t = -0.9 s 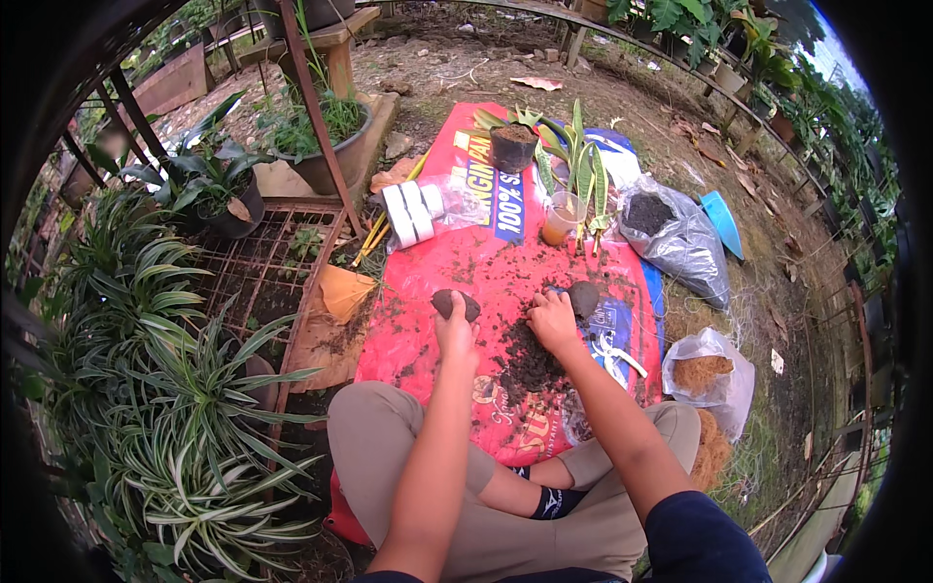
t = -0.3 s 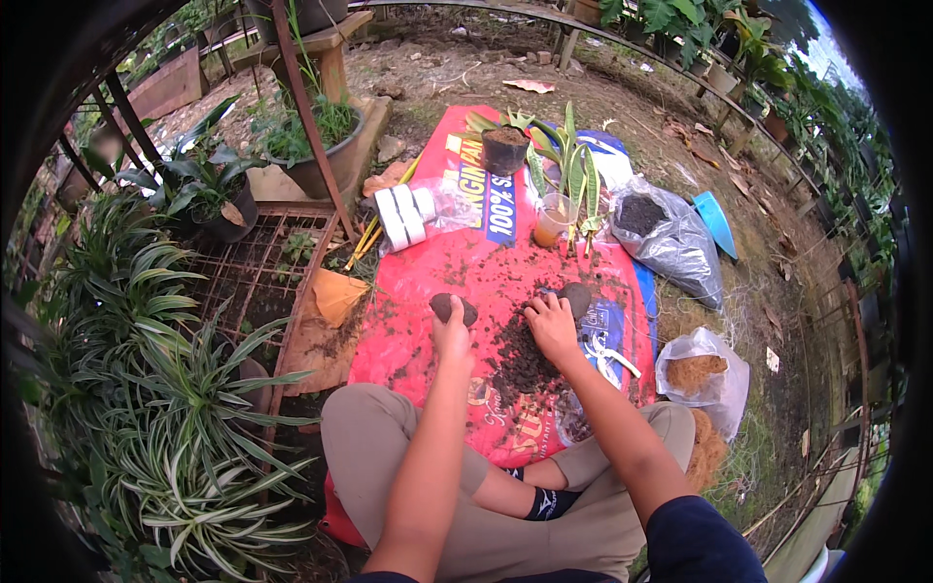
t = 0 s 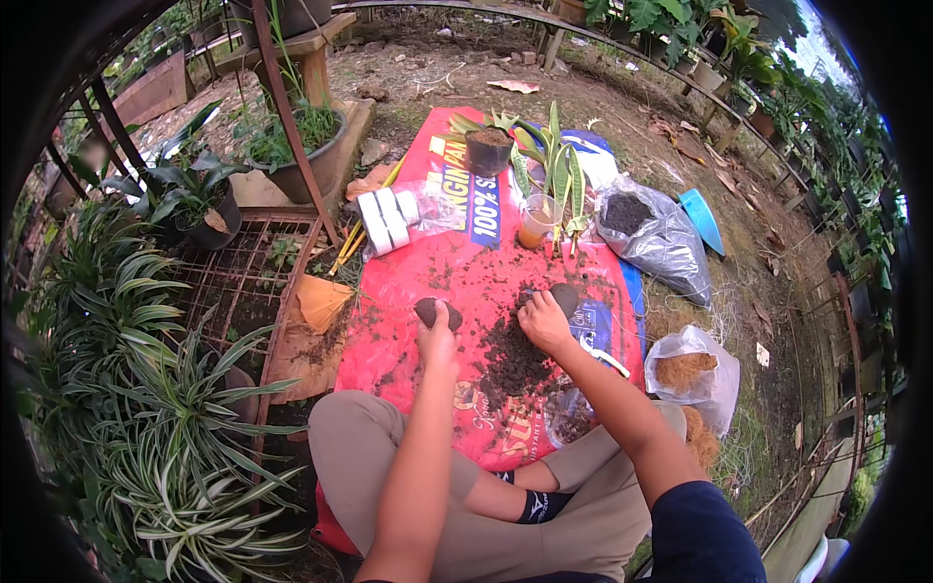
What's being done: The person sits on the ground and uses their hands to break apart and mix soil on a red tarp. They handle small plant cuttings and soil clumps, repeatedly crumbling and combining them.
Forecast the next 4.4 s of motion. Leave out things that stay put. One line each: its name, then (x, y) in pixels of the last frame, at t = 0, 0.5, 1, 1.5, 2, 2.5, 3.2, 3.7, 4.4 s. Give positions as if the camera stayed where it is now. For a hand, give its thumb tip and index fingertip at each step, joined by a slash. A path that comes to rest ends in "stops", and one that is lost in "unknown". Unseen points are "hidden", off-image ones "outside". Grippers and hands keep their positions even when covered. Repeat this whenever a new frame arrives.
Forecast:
left hand: (438, 299)/(437, 305) (443, 299)/(440, 303) (444, 300)/(440, 305) (443, 299)/(440, 304) (447, 299)/(444, 307) (446, 301)/(441, 307) (445, 300)/(440, 305) (443, 302)/(439, 307) (419, 299)/(425, 307)
right hand: (526, 316)/(532, 314) (546, 307)/(544, 305) (534, 313)/(539, 314) (514, 315)/(514, 310) (529, 338)/(527, 334) (528, 317)/(524, 310) (535, 327)/(534, 324) (540, 336)/(545, 337) (536, 364)/(540, 367)

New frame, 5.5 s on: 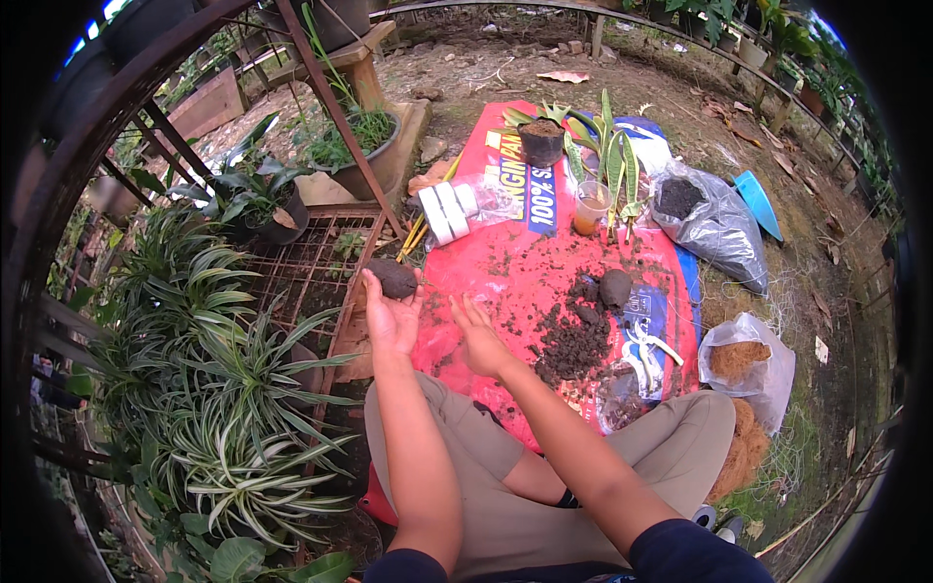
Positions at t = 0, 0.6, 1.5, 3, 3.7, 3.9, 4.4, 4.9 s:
oval clump of dark soil: (391, 278) (480, 294) (564, 333) (563, 346) (561, 342) (561, 341) (557, 338) (555, 334)
left hand: (360, 270)/(389, 261) (462, 265)/(482, 273) (551, 314)/(567, 312) (569, 341)/(567, 327) (575, 350)/(565, 323) (568, 338)/(562, 320) (562, 333)/(562, 320) (564, 330)/(562, 321)
right hand: (464, 333)/(454, 300) (583, 355)/(577, 324) (571, 336)/(580, 315) (582, 331)/(582, 317) (574, 341)/(574, 326) (582, 331)/(579, 320) (595, 321)/(593, 312) (595, 328)/(594, 316)

